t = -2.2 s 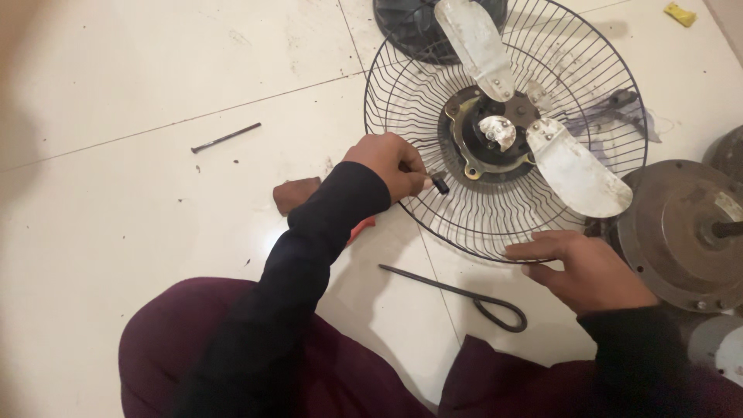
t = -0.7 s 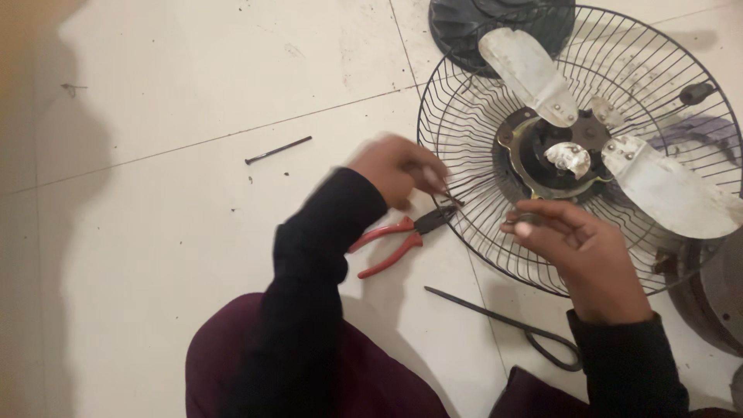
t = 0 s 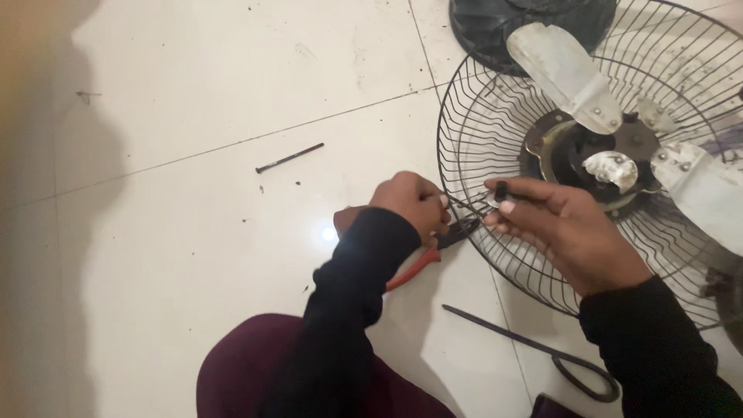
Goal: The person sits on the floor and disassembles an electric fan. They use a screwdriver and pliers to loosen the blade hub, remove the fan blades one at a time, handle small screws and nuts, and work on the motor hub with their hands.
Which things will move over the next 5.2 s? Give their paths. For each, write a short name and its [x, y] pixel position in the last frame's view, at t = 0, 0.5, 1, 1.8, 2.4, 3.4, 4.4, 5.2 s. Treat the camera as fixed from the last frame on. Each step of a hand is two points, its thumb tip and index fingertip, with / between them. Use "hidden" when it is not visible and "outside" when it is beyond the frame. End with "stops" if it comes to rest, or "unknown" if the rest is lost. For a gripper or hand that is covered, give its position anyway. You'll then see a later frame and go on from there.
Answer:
small black guard clip: [499, 193] [476, 219] [480, 197] [457, 206] [468, 204] [458, 205] [449, 220] [448, 226]
long thin rusty bolt: [462, 203] [437, 191] stops
left hand: [441, 199]/[443, 207] [434, 242]/[449, 231] [446, 219]/[453, 209] [435, 206]/[449, 203] [440, 212]/[452, 209] [446, 216]/[451, 206] [436, 225]/[448, 228] [431, 231]/[444, 228]
right hand: [505, 205]/[487, 187] [490, 203]/[478, 209] [494, 197]/[484, 192] [475, 202]/[463, 204] [497, 193]/[474, 180] [477, 197]/[457, 190] [466, 214]/[457, 207] [471, 211]/[459, 206]

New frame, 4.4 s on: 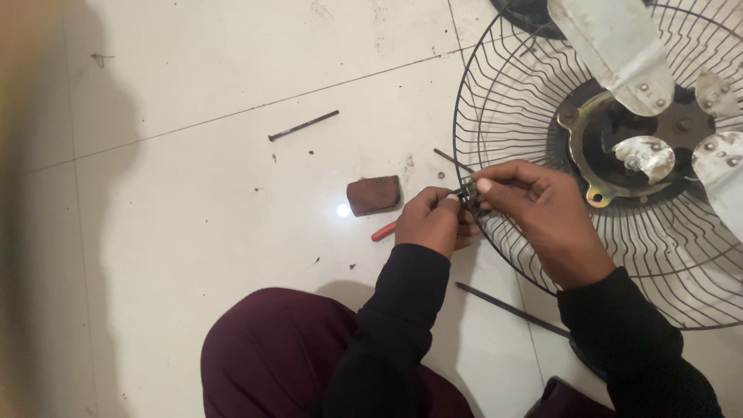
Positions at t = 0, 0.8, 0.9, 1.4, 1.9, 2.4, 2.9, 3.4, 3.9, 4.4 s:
right hand: [485, 188]/[476, 180] [491, 185]/[478, 179] [490, 188]/[475, 182] [483, 199]/[469, 185] [475, 198]/[464, 190] [475, 198]/[468, 195] [485, 196]/[473, 189] [515, 186]/[499, 180] [518, 183]/[501, 178] [512, 190]/[497, 185]

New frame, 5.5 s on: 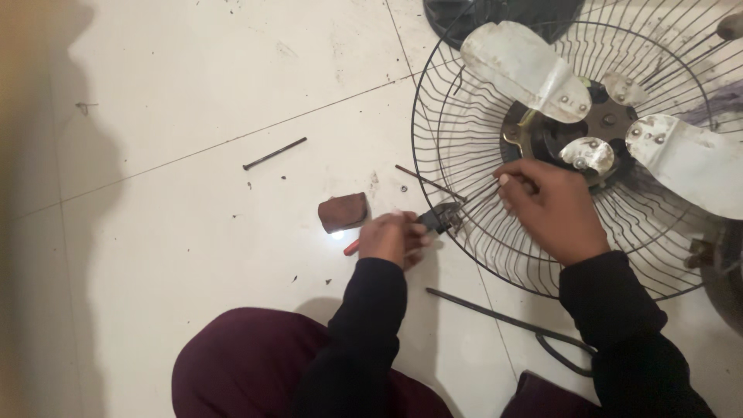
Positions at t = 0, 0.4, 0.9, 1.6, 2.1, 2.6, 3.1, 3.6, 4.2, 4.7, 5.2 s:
left hand: [399, 213]/[417, 218] [395, 186]/[410, 184] [393, 179]/[410, 189] [419, 179]/[432, 199] [444, 199]/[458, 221] [442, 207]/[447, 227] [422, 183]/[436, 220] [425, 177]/[442, 211] [431, 181]/[444, 209] stops
right hand: [501, 183]/[498, 179] [486, 190]/[473, 184] [486, 195]/[480, 192] [709, 125]/[682, 119] [467, 231]/[451, 205] [462, 228]/[447, 209] [477, 220]/[459, 205] [482, 210]/[467, 202] [480, 209]/[466, 203] [482, 208]/[467, 203] [486, 205]/[471, 200]

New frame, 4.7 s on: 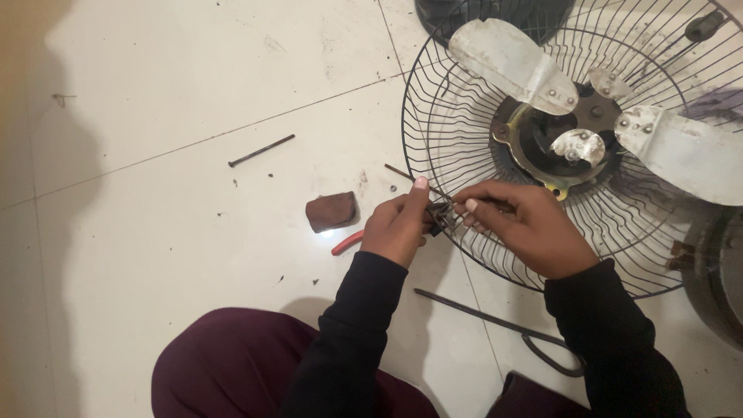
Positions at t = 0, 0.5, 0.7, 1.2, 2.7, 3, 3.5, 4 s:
metal fan blade assembly: [597, 113] [597, 113] [597, 113] [597, 113] [582, 113] [578, 115] [586, 124] [580, 116]
small black guard clip: [442, 216] [441, 216] [442, 216] [441, 201] hidden hidden hidden hidden
left hand: [422, 180]/[435, 208] [426, 178]/[436, 208] [426, 178]/[437, 207] [407, 172]/[418, 167] [467, 222]/[440, 171] [448, 224]/[436, 169] [434, 220]/[436, 164] [441, 213]/[434, 165]
right hand: [472, 209]/[457, 204] [476, 206]/[461, 201] [483, 203]/[467, 196] [637, 165]/[619, 148] [628, 192]/[646, 177] [625, 201]/[633, 188] [695, 187]/[705, 174] [709, 184]/outside

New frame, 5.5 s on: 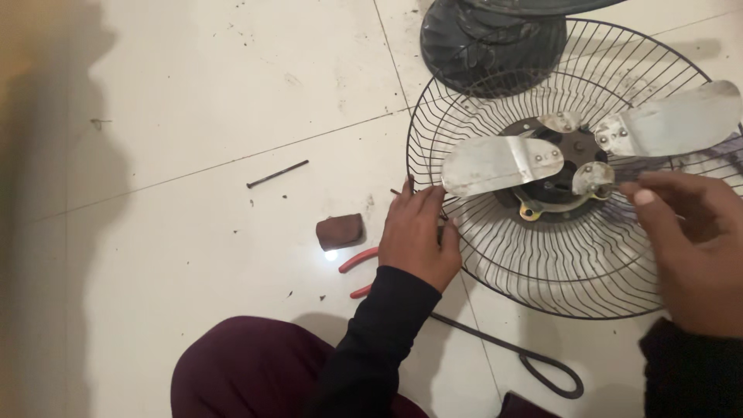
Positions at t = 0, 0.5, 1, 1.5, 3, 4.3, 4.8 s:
metal fan blade assembly: [579, 147] [576, 152] [578, 149] [583, 156] [585, 146] [578, 164] [578, 163]
long thin rusty bolt: [396, 193] [396, 193] [396, 193] [396, 193] [402, 193] hidden [602, 173]
left hand: [448, 225]/[438, 189] [462, 223]/[441, 192] [460, 224]/[445, 189] [455, 228]/[445, 193] [382, 217]/[379, 205] [571, 261]/[537, 191] [568, 256]/[539, 194]
right hand: [643, 192]/[651, 175] [564, 213]/[578, 191] [640, 200]/[650, 167] [614, 257]/[601, 259] [410, 279]/[403, 239] [612, 205]/[616, 193] [612, 198]/[614, 187]

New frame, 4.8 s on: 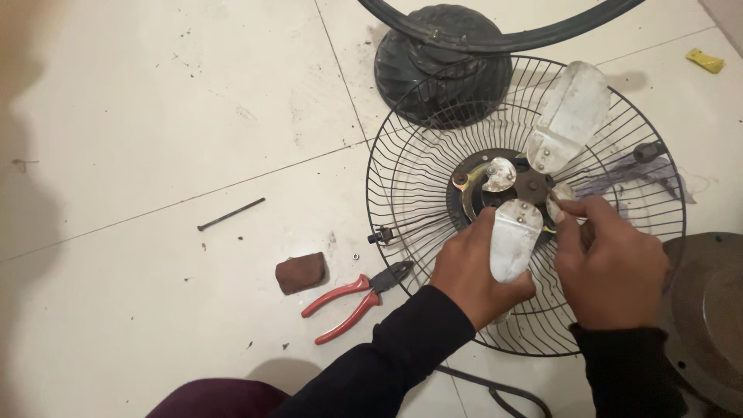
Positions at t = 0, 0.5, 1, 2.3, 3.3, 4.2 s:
left hand: [529, 277]/[498, 217] [529, 280]/[496, 215] [535, 273]/[504, 215] [510, 234]/[478, 174] [503, 228]/[481, 179] [511, 248]/[488, 196]

